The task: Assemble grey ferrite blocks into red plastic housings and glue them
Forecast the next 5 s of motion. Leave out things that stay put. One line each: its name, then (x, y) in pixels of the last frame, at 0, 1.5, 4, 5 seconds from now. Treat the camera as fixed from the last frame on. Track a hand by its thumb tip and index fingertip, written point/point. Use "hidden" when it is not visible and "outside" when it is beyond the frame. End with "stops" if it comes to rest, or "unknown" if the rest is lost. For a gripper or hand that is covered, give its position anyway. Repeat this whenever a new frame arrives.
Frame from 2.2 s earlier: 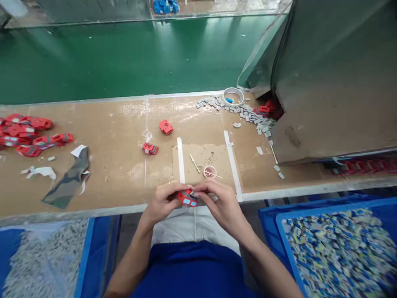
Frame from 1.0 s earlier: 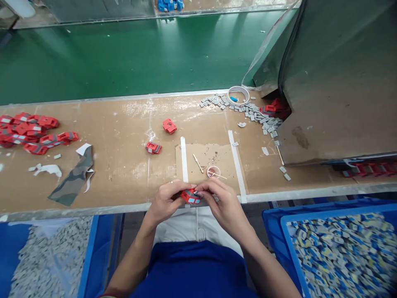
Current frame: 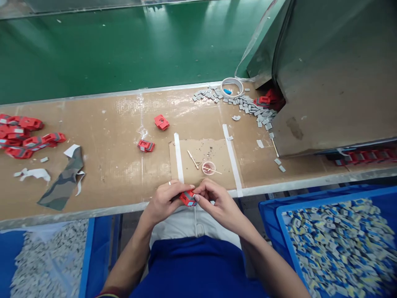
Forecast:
red plastic housing: (189, 199) (187, 195) (359, 163) hidden
red plastic housing: (146, 146) (146, 146) hidden (161, 170)
left hand: (190, 199)/(194, 189) (182, 199)/(180, 203) unknown
right hand: (193, 194)/(194, 199) (188, 200)/(184, 190) (339, 153)/(336, 162) (215, 168)/(209, 168)

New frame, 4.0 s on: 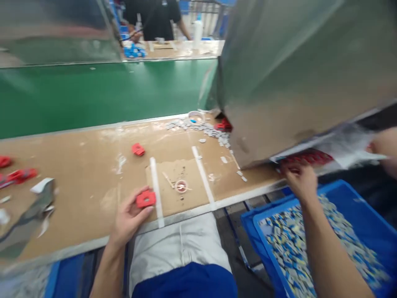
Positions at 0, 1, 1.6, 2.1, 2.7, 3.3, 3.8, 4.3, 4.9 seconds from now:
red plastic housing: hidden (132, 195) (128, 193) (153, 200) (152, 203) (151, 201) (151, 199) (153, 209) (153, 219)
thin wooden glue stick: (185, 188) (181, 186) (188, 184) (168, 197) (159, 200) (183, 188) (183, 191) stops
small grey ferrite block: hidden hidden hidden hidden hidden hidden hidden (202, 170) (166, 215)
right hand: (280, 162)/(282, 169) (185, 186)/(181, 186) (192, 183)/(193, 183) (177, 197)/(176, 198) (166, 199)/(165, 204) (187, 188)/(187, 191) (217, 148)/(217, 144) (202, 169)/(200, 171) (165, 211)/(167, 218)

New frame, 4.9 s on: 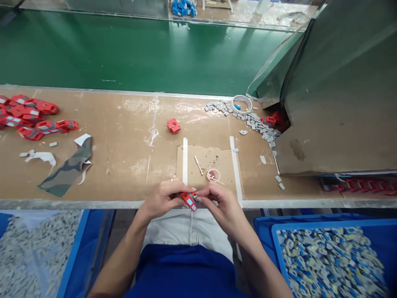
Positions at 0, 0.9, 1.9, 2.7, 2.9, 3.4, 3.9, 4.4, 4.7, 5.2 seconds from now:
red plastic housing: (189, 200) (190, 204) (197, 196) (194, 196) (191, 198) (233, 214) (330, 188) hidden hidden hidden
red plastic housing: (174, 126) (174, 126) (174, 126) (174, 126) (174, 126) (176, 123) (173, 144) (169, 167) (184, 174) (186, 188)
left hand: (190, 199)/(195, 193) (190, 202)/(197, 198) (191, 201)/(193, 201) (192, 205)/(194, 190) (194, 207)/(197, 192) (182, 144)/(183, 136) unknown
right hand: (196, 194)/(196, 201) (193, 200)/(196, 208) (194, 202)/(195, 191) (197, 201)/(197, 190) (197, 201)/(195, 204) (246, 217)/(241, 222) (329, 186)/(325, 189) (356, 205)/(343, 204) (283, 203)/(277, 199) (220, 175)/(214, 173)

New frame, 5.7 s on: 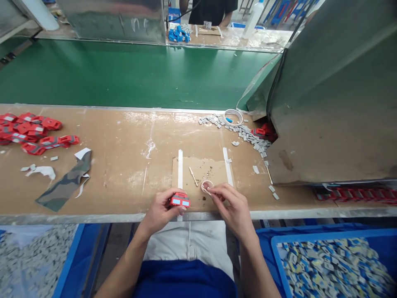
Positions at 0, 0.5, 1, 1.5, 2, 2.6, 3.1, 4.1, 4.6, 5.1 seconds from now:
red plastic housing: (179, 200) (180, 200) (184, 203) (186, 205) (185, 205) (183, 204) (183, 204) (184, 203) (186, 213) (187, 212)
thin wooden glue stick: (208, 190) (209, 187) (215, 192) (193, 203) (196, 201) (213, 189) stops
small grey ferrite block: hidden hidden hidden hidden hidden hidden (251, 141) (236, 183) (195, 211) (193, 211)
left hand: (187, 207)/(186, 198) (187, 206)/(186, 198) (190, 209)/(190, 197) (193, 210)/(192, 201) (191, 209)/(192, 200) (189, 209)/(189, 198) (188, 208)/(188, 197) (186, 209)/(190, 186) (188, 216)/(191, 203) (190, 216)/(192, 204)
right hand: (212, 194)/(206, 193) (213, 191)/(207, 190) (224, 196)/(223, 198) (202, 206)/(199, 209) (204, 204)/(202, 208) (220, 181)/(218, 172) (250, 146)/(248, 141) (239, 185)/(237, 184) (197, 212)/(194, 213) (196, 209)/(192, 218)

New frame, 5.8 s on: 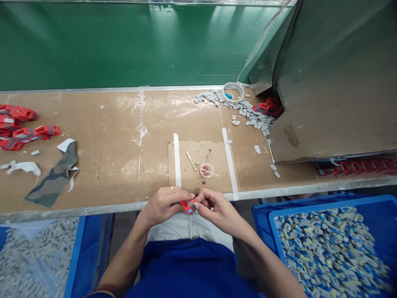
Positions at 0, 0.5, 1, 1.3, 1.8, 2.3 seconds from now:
red plastic housing: (189, 206) (186, 197) (188, 192) (188, 194) (188, 192) (188, 195)
left hand: (188, 205)/(195, 200) (184, 200)/(187, 194) (182, 196)/(182, 197) (184, 198)/(183, 201) (186, 200)/(192, 184) (186, 203)/(191, 190)
right hand: (189, 203)/(196, 210) (191, 202)/(191, 186) (189, 199)/(184, 186) (189, 200)/(185, 189) (196, 198)/(193, 198) (196, 201)/(197, 206)

